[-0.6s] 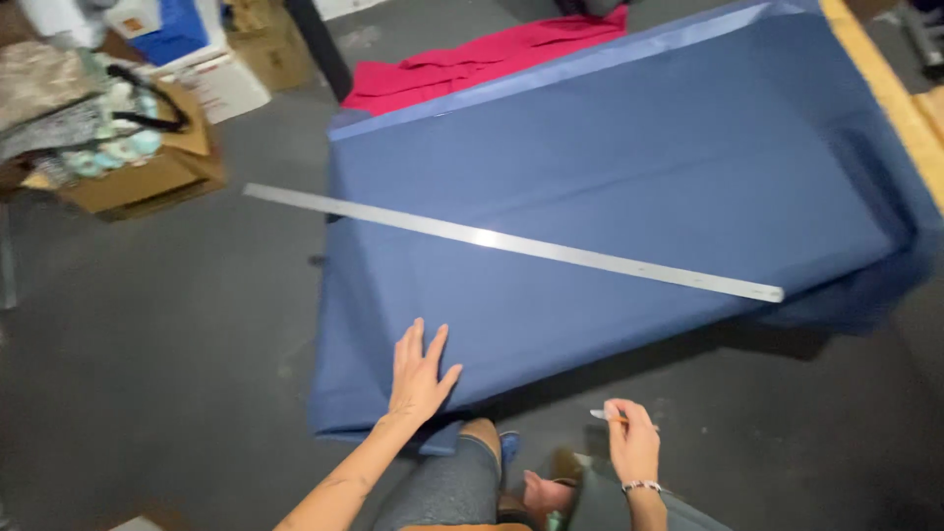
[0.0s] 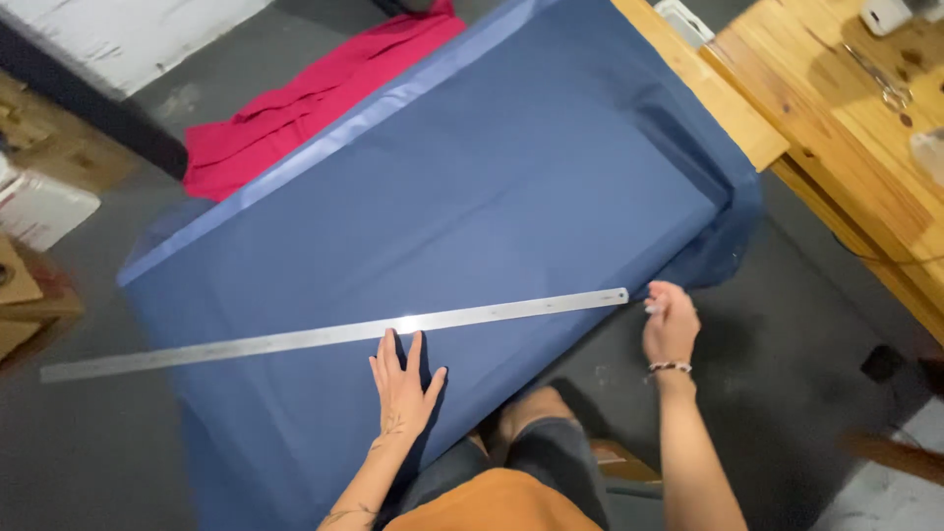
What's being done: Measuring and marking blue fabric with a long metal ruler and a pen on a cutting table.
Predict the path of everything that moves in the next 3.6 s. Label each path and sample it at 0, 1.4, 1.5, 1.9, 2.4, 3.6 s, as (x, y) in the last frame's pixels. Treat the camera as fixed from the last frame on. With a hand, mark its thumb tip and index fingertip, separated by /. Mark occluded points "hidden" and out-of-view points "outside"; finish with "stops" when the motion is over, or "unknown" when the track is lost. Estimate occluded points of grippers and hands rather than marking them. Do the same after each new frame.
long metal ruler: (354, 332) (448, 300) (442, 301) (422, 330) stops
blue fabric sheet: (435, 251) (487, 206) (457, 233) (497, 217) (499, 221) (509, 222)
pen: (652, 305) (762, 199) (765, 192) (753, 187) (691, 181) (740, 183)
left hand: (439, 368)/(416, 333) (507, 319)/(471, 308) (497, 327)/(459, 319) (384, 481)/(399, 495) (447, 484)/(439, 490) (442, 509)/(450, 512)
right hand: (665, 299)/(652, 288) (760, 186)/(760, 183) (757, 181)/(760, 176) (740, 183)/(755, 168) (653, 203)/(653, 164) (701, 204)/(699, 166)

